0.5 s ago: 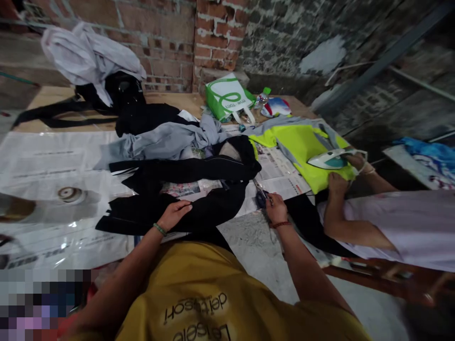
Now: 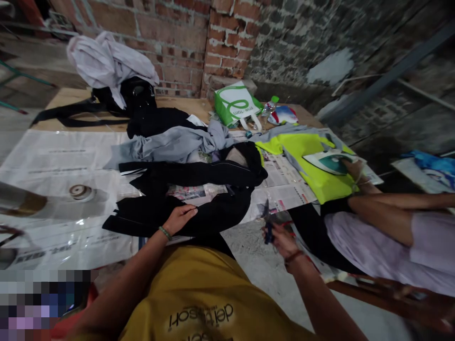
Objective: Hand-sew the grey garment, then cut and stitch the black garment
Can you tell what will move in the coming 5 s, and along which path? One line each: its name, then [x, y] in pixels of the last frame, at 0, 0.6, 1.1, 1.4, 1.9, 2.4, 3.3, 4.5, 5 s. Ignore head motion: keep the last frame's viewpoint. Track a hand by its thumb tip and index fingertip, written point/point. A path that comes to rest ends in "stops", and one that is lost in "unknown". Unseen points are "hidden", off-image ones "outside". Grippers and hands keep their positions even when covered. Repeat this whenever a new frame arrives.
blue-handled scissors: [268, 224] [235, 229] [253, 189] [227, 181] [215, 188] [216, 195] [221, 198] stops
black garment: [206, 201] [207, 205] [207, 206] [205, 210] stops
left hand: [198, 211]/[198, 215] [198, 211]/[198, 212] [182, 208]/[180, 209] [179, 210]/[178, 212] [180, 210]/[179, 211] [182, 209]/[181, 210] stops
right hand: [265, 230]/[262, 228] [232, 242]/[229, 226] [246, 187]/[247, 186] [226, 189]/[229, 183] [218, 197]/[218, 190] [225, 200]/[222, 199] [255, 179]/[261, 174] [243, 174]/[242, 171] [257, 189]/[257, 186]

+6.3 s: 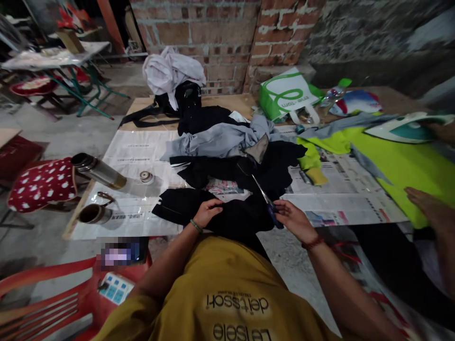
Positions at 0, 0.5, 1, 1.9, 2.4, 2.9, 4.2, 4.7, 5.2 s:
black garment: [238, 208] [239, 203] [238, 202] [236, 204] [239, 211] [240, 213] [228, 211] stops
left hand: [224, 209]/[223, 205] [226, 209]/[225, 207] [225, 210]/[226, 209] [228, 214]/[230, 210] [227, 213]/[228, 209] [221, 206]/[226, 206] [198, 211]/[200, 208] [186, 201]/[188, 199] [169, 198]/[170, 194]
right hand: [272, 212]/[271, 202] [234, 208]/[231, 209] [229, 210]/[226, 211] [236, 209]/[235, 211] [269, 197]/[269, 199] [287, 249]/[294, 255] [246, 220]/[245, 220] stops

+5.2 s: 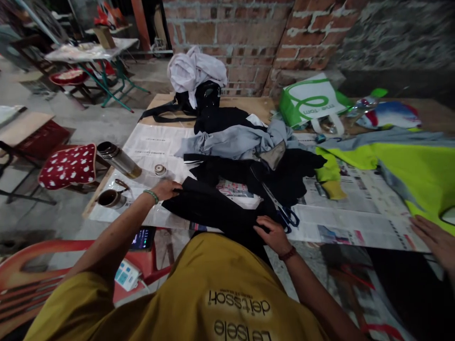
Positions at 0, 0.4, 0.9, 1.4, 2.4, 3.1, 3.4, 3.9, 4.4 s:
black garment: [235, 213] [234, 213] [237, 210] [227, 204] [237, 198] [239, 201] [236, 200] [233, 200] [242, 198]
left hand: [180, 193]/[182, 190] [188, 178]/[186, 178] [181, 180]/[181, 179] [162, 175]/[163, 162] [196, 229]/[201, 220] [199, 207]/[197, 208] [184, 201]/[188, 200] [174, 191]/[177, 191] [238, 215]/[241, 208]
right hand: [255, 226]/[255, 227] [255, 224]/[255, 225] [263, 221]/[261, 220] [281, 198]/[278, 195] [257, 234]/[253, 226] [261, 206]/[268, 218] [255, 210]/[260, 215] [256, 209]/[260, 215] [259, 213]/[260, 211]

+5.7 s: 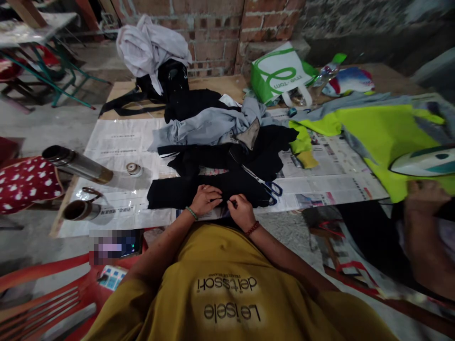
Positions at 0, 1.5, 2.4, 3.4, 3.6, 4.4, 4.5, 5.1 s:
left hand: [222, 200]/[222, 201] [216, 198]/[220, 198] [211, 204]/[215, 206] [224, 207]/[224, 209] [225, 211]/[222, 212] [231, 218]/[227, 220] [233, 208]/[229, 213] [232, 209]/[231, 210]
right hand: [229, 201]/[229, 202] [228, 202]/[232, 206] [235, 207]/[232, 207] [235, 208]/[233, 208] [234, 208]/[232, 209] [236, 208]/[235, 209] stops

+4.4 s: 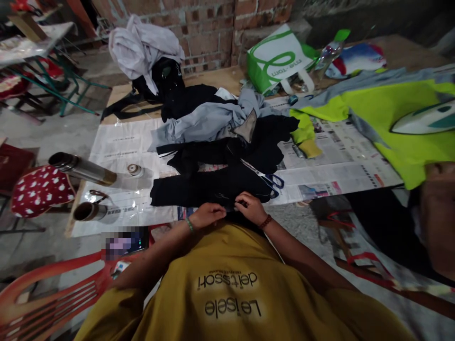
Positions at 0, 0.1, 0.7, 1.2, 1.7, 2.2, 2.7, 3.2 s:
black garment: [226, 181] [225, 181] [225, 180] [226, 180] [226, 180] [224, 181] [210, 180] [210, 180]
left hand: [229, 213]/[226, 215] [231, 203]/[228, 208] [231, 204]/[230, 205] [231, 202]/[233, 204] [226, 206]/[223, 208] [181, 231]/[178, 240] [236, 222]/[238, 227] [247, 228]/[244, 233]
right hand: [235, 203]/[235, 204] [235, 203]/[235, 204] [236, 200]/[237, 204] [236, 201]/[236, 204] [237, 198]/[237, 202] [237, 200]/[235, 201] [243, 223]/[244, 226] [249, 235]/[241, 215]

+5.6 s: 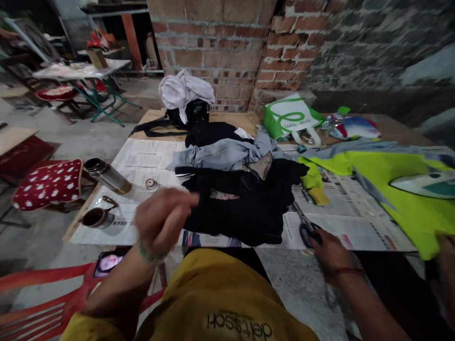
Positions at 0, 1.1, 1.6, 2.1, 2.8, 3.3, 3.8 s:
black garment: [242, 208] [245, 197] [241, 218] [243, 220] [231, 220] [237, 218] [241, 212]
left hand: [185, 205]/[199, 200] [189, 160]/[191, 157] [188, 192]/[188, 174] [186, 212]/[184, 196] [185, 242]/[188, 246] [203, 214]/[204, 205] [250, 226]/[253, 226]
right hand: [309, 238]/[311, 235] [253, 146]/[250, 145] [266, 193]/[265, 194] [263, 209]/[258, 212] [268, 232]/[265, 234] [258, 219]/[256, 216] [269, 226]/[268, 226]

